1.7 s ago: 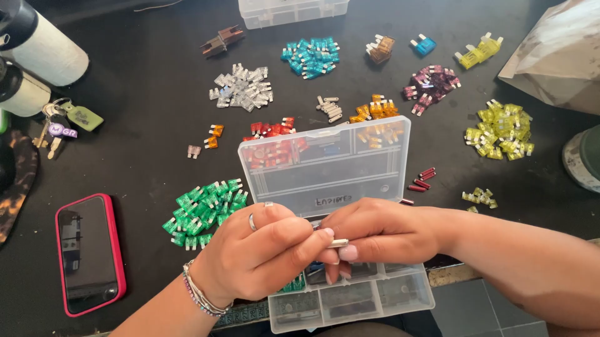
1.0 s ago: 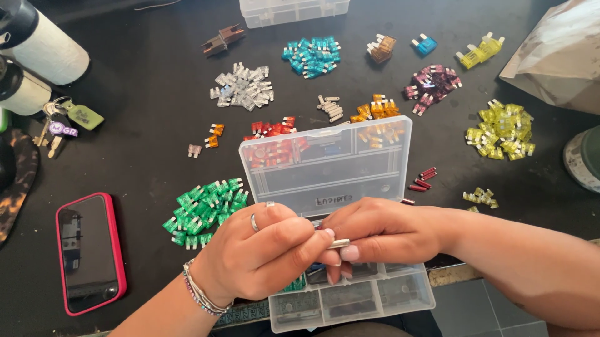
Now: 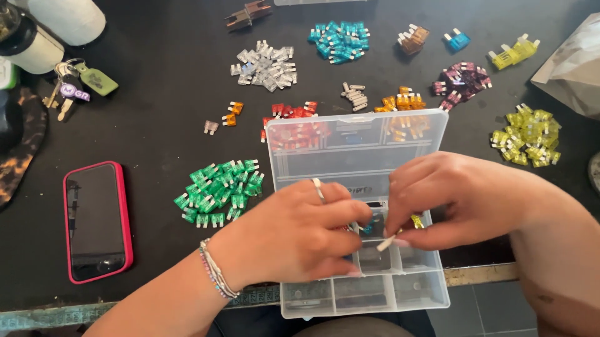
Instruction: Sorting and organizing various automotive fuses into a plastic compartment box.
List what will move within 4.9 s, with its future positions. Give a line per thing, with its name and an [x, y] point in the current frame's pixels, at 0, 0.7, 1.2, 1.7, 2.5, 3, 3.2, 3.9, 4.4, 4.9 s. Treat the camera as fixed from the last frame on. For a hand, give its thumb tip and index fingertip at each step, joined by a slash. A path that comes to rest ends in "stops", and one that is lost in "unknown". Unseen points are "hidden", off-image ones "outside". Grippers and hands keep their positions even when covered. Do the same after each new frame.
white torpedo fuse: [385, 243] [389, 254] [414, 252] [403, 255] stops
left hand: [362, 270]/[341, 248] [354, 316]/[340, 256] [356, 290]/[352, 251] [361, 288]/[352, 251] [357, 280]/[346, 250] [369, 242]/[358, 227] [358, 204]/[357, 191] [347, 266]/[318, 253] [344, 292]/[325, 260] [348, 284]/[323, 255]
right hand: [398, 242]/[393, 240] [400, 255]/[398, 254] [425, 252]/[425, 249] [416, 192]/[417, 191] [377, 118]/[379, 120] [388, 104]/[376, 100] [425, 89]/[439, 85] [444, 69]/[443, 71] [383, 126]/[373, 119] [357, 157]/[353, 127]

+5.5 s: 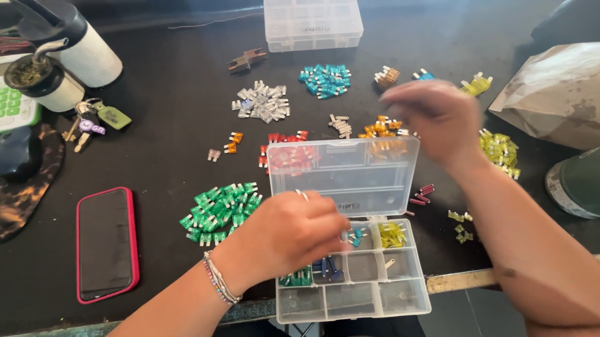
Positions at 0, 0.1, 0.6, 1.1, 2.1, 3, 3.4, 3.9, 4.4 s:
blue torpedo fuse: [384, 104] [405, 92] [342, 212] [348, 235] hidden hidden hidden hidden hidden
blue torpedo fuse: hidden hidden hidden hidden hidden [345, 200] [349, 211] [344, 228] hidden
left hand: [349, 245]/[337, 234] [341, 216]/[339, 206] [339, 209]/[337, 209] [353, 231]/[331, 226] [344, 271]/[317, 262] [341, 209]/[333, 201] [342, 216]/[336, 208] [347, 232]/[337, 225] [328, 264]/[315, 259]
right hand: [393, 105]/[387, 100] [420, 89]/[413, 93] [360, 212]/[365, 211] [407, 121]/[410, 126] [361, 155]/[357, 149] [359, 197]/[359, 195] [362, 211]/[359, 198] [371, 216]/[368, 192] [368, 143]/[357, 121]

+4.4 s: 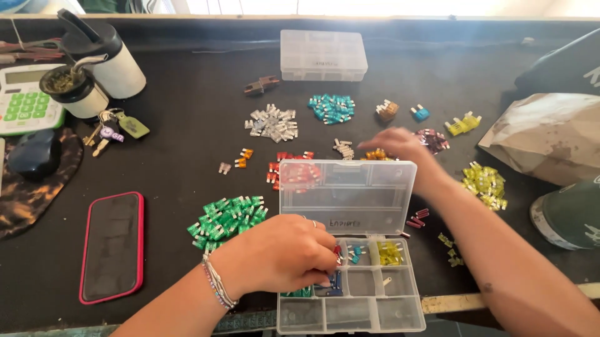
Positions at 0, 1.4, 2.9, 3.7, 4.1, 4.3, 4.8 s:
blue torpedo fuse: hidden hidden hidden hidden [403, 122] [381, 180] [354, 223]
left hand: [329, 279]/[317, 273] [353, 233]/[349, 216] [336, 287]/[321, 275] [335, 283]/[318, 275] [348, 244]/[336, 244] [347, 223]/[344, 215] [349, 229]/[349, 217]
right hand: [369, 169]/[360, 148] [362, 221]/[366, 218] [345, 198]/[342, 166] [357, 194]/[347, 175] [410, 121]/[410, 118] [382, 176]/[386, 174] [364, 228]/[365, 220]

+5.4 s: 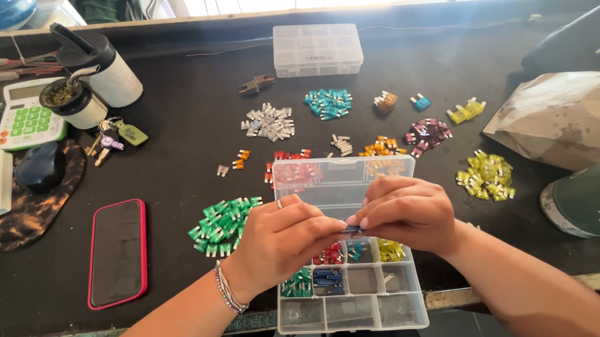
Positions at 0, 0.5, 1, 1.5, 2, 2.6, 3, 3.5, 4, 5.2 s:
blue torpedo fuse: hidden hidden [362, 210] [346, 238] [345, 236] hidden hidden hidden hidden hidden
left hand: [343, 234]/[343, 226] [345, 240]/[340, 230] [347, 270]/[339, 262] [351, 266]/[333, 252] [345, 244]/[328, 242] [345, 263]/[322, 259] [334, 304]/[312, 279] [332, 303]/[320, 287] [332, 303]/[319, 289] [346, 236]/[345, 223]
right hand: [364, 233]/[363, 224] [361, 237]/[362, 222] [358, 221]/[366, 205] [348, 246]/[348, 230] [352, 240]/[355, 224] [358, 243]/[361, 214] [390, 129]/[398, 125] [349, 164]/[339, 140] [331, 167]/[324, 160] [362, 245]/[360, 228]

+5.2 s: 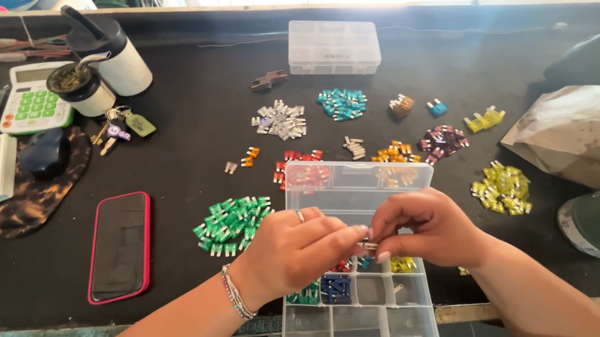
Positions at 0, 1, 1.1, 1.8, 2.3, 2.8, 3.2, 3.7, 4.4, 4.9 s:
white torpedo fuse: [369, 246] [366, 247] [362, 246] [358, 247] [364, 255] [400, 295] [406, 292] stops
left hand: [362, 246]/[362, 232] [358, 251]/[347, 246] [355, 249]/[339, 249] [351, 242]/[331, 255] [358, 248]/[331, 261] [365, 253]/[329, 258] [356, 247]/[320, 259] [349, 250]/[313, 265] [348, 245]/[311, 259] [352, 234]/[333, 238]
right hand: [377, 255]/[375, 237] [375, 251]/[372, 241] [372, 254]/[369, 240] [367, 251]/[361, 240] [371, 261]/[365, 250] [413, 291]/[411, 295] [411, 182]/[413, 178] [367, 169]/[357, 159] [365, 172]/[361, 166] [426, 125]/[434, 122]

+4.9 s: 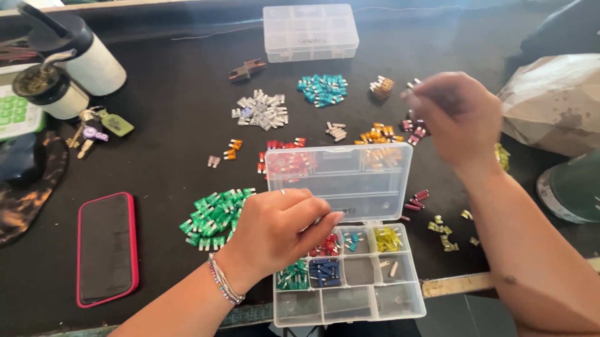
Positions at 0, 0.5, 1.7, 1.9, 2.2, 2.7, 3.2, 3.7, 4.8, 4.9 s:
white torpedo fuse: [408, 93] [348, 220] [374, 237] [391, 266] [392, 272] stops
left hand: [336, 215]/[317, 221] [340, 227]/[341, 215] [361, 245]/[365, 238] [380, 261]/[379, 266] [381, 267]/[378, 263] [370, 263]/[374, 268] [375, 262]/[369, 270] [357, 234]/[361, 236] [350, 235]/[352, 225] [349, 235]/[354, 224]
right hand: [404, 103]/[412, 99] [351, 232]/[358, 204] [384, 181]/[380, 165] [408, 119]/[407, 119] [406, 94]/[398, 93] [352, 151]/[341, 144] [349, 152]/[343, 150] [362, 132]/[361, 132] [374, 240]/[370, 226] [373, 244]/[367, 228]

